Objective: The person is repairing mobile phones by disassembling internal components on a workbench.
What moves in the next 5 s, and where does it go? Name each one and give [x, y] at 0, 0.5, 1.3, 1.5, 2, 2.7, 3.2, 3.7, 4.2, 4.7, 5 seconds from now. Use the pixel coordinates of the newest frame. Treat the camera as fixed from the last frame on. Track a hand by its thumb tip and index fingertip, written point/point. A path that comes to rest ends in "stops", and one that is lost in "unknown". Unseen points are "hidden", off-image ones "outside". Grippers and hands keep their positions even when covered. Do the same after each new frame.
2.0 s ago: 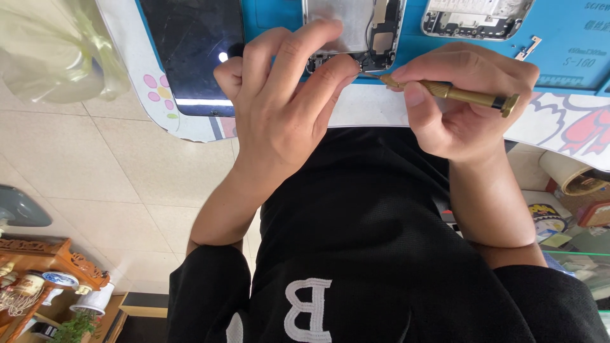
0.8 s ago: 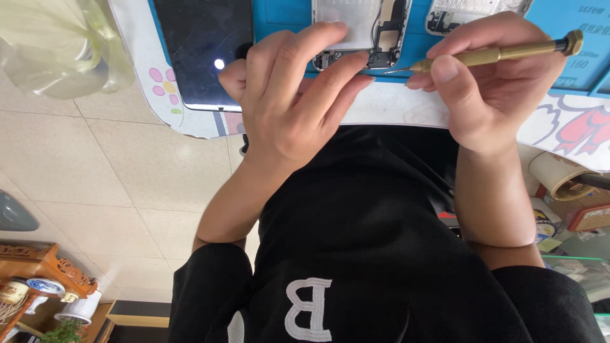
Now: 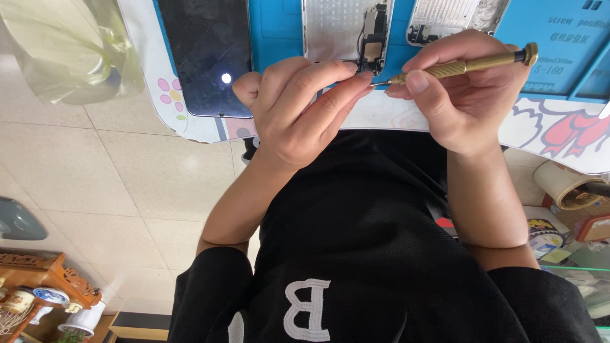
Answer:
brass precision screwdriver: [459, 68] [455, 68] [455, 70] [452, 69] [455, 69] [465, 65] [428, 90] [422, 89] [416, 91] [397, 96] [389, 110]
left hand: [375, 84]/[364, 74] [379, 90]/[365, 72] [375, 86]/[366, 74] [375, 85]/[366, 73] [378, 89]/[368, 75] [350, 96]/[345, 75] [341, 89]/[344, 68] [338, 84]/[343, 68] [333, 86]/[342, 68] [352, 117]/[343, 94] [389, 107]/[367, 86]
right hand: [418, 71]/[422, 63] [417, 71]/[422, 63] [416, 72]/[422, 68] [413, 72]/[419, 70] [414, 74]/[421, 64] [425, 62]/[429, 51] [378, 78]/[398, 71] [375, 79]/[393, 71] [370, 77]/[390, 71] [349, 88]/[383, 78] [368, 81]/[386, 85]

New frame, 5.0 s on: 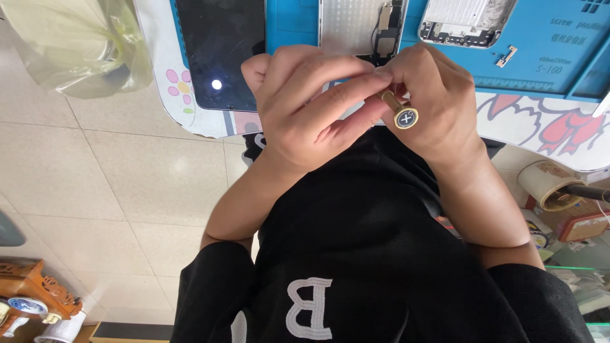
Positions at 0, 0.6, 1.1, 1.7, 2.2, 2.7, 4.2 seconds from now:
brass precision screwdriver: [395, 105] [390, 99] [384, 92] [401, 93] [417, 93] [385, 75] [390, 93]
left hand: [400, 99]/[382, 76] [392, 101]/[387, 88] [382, 111]/[348, 76] [381, 101]/[345, 67] [312, 160]/[265, 148] [268, 115]/[261, 100] [326, 99]/[312, 79]
right hand: [375, 77]/[393, 79] [405, 110]/[425, 109] [415, 88]/[430, 92] [407, 102]/[419, 102] [394, 98]/[417, 95] [368, 68]/[380, 66] [392, 83]/[403, 78]

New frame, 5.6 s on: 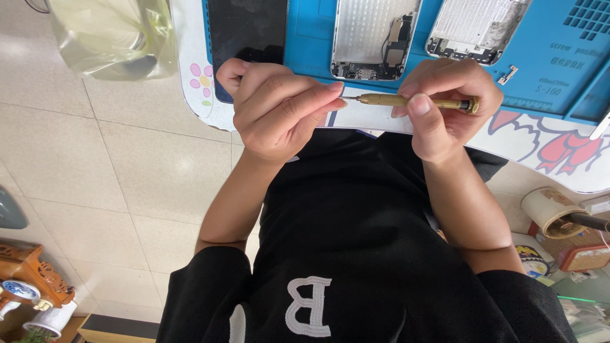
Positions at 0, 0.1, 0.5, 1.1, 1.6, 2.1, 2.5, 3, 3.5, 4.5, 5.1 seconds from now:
brass precision screwdriver: [412, 101] [412, 101] [412, 101] [412, 103] [412, 105] [411, 103] [411, 103] [411, 108] [443, 99] [474, 88] [472, 79]
left hand: [348, 104]/[338, 89] [350, 103]/[338, 89] [349, 103]/[340, 90] [347, 104]/[338, 94] [347, 104]/[337, 97] [340, 103]/[329, 99] [334, 99]/[330, 95] [336, 97]/[332, 94] [358, 100]/[343, 96] [384, 67]/[369, 65] [385, 65]/[371, 59]
right hand: [419, 96]/[424, 87] [420, 96]/[427, 87] [420, 95]/[426, 90] [419, 98]/[425, 91] [420, 100]/[426, 93] [419, 98]/[424, 95] [419, 97]/[424, 93] [421, 101]/[424, 99] [455, 94]/[453, 90] [477, 100]/[478, 76] [476, 91]/[475, 68]

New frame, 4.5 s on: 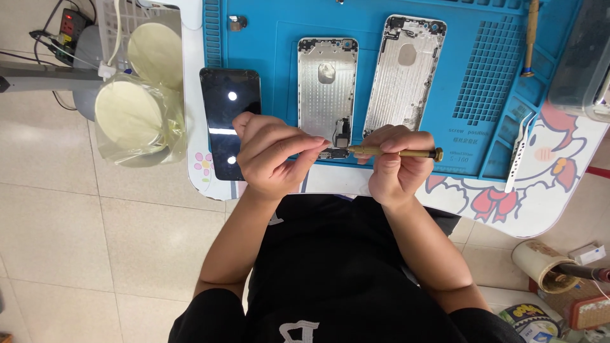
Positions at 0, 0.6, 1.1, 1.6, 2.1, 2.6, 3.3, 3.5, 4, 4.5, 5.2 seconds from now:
brass precision screwdriver: [389, 152] [387, 146] [386, 141] [386, 140] [377, 136] [375, 137] [367, 149] [365, 151] [361, 153] [342, 168] [342, 170]
left hand: [329, 142]/[317, 142] [330, 140]/[319, 138] [332, 142]/[324, 138] [335, 148]/[317, 133] [315, 150]/[312, 141] [314, 150]/[318, 145] [314, 149]/[317, 144] [313, 150]/[317, 145] [314, 150]/[317, 145] [314, 151]/[317, 144] [315, 155]/[315, 151]
right hand: [390, 159]/[392, 144] [388, 154]/[390, 139] [387, 148]/[387, 134] [387, 144]/[387, 133] [385, 135]/[382, 130] [361, 135]/[362, 130] [340, 147]/[348, 140] [338, 149]/[348, 141] [334, 150]/[346, 142] [319, 166]/[330, 151] [318, 170]/[319, 155]

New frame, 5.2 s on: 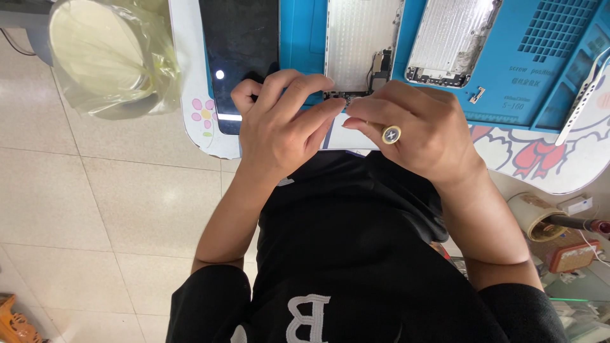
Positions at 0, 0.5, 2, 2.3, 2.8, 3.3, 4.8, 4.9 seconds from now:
brass precision screwdriver: [379, 128] hidden [399, 116] [495, 115] [447, 133] [451, 133] [452, 141] [452, 141]
left hand: [340, 110]/[340, 104] [339, 112]/[339, 106] [339, 110]/[338, 107] [341, 109]/[338, 106] [383, 117]/[393, 93] [396, 118]/[403, 96] [399, 123]/[393, 120] [398, 124]/[392, 120]
right hand: [345, 129]/[354, 109] [350, 121]/[375, 100] [373, 127]/[399, 119] [475, 114]/[496, 108] [438, 123]/[450, 124] [442, 126]/[454, 124] [443, 136]/[451, 133] [442, 137]/[451, 133]

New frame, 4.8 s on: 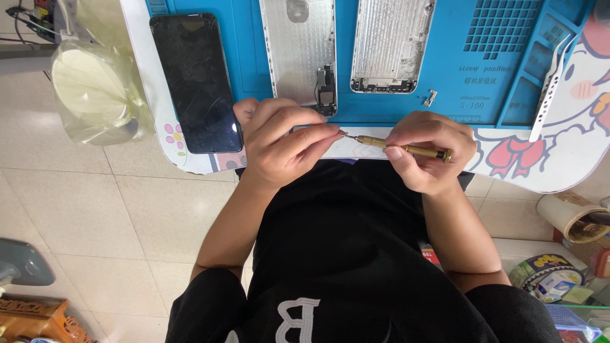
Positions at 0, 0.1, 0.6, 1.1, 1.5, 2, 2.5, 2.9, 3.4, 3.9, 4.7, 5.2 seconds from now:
brass precision screwdriver: [400, 147] [400, 147] [397, 148] [399, 138] [368, 109] [340, 112] [340, 109] [344, 101] [342, 100] [322, 118] [318, 125] [322, 126]
left hand: [343, 134]/[333, 133] [342, 135]/[331, 132] [343, 135]/[333, 133] [319, 147]/[310, 132] [279, 130]/[268, 123] [276, 125]/[268, 110] [275, 125]/[274, 118] [275, 121]/[267, 116] [276, 124]/[269, 123] [279, 118]/[266, 95] [274, 120]/[264, 94] [275, 122]/[263, 94]
right hand: [391, 143]/[399, 139] [390, 143]/[398, 139] [385, 143]/[395, 139] [389, 137]/[399, 132] [358, 110]/[362, 99] [324, 117]/[337, 102] [323, 116]/[336, 101] [330, 106]/[338, 94] [330, 105]/[335, 93] [301, 117]/[315, 106] [297, 127]/[313, 113] [299, 130]/[314, 114]

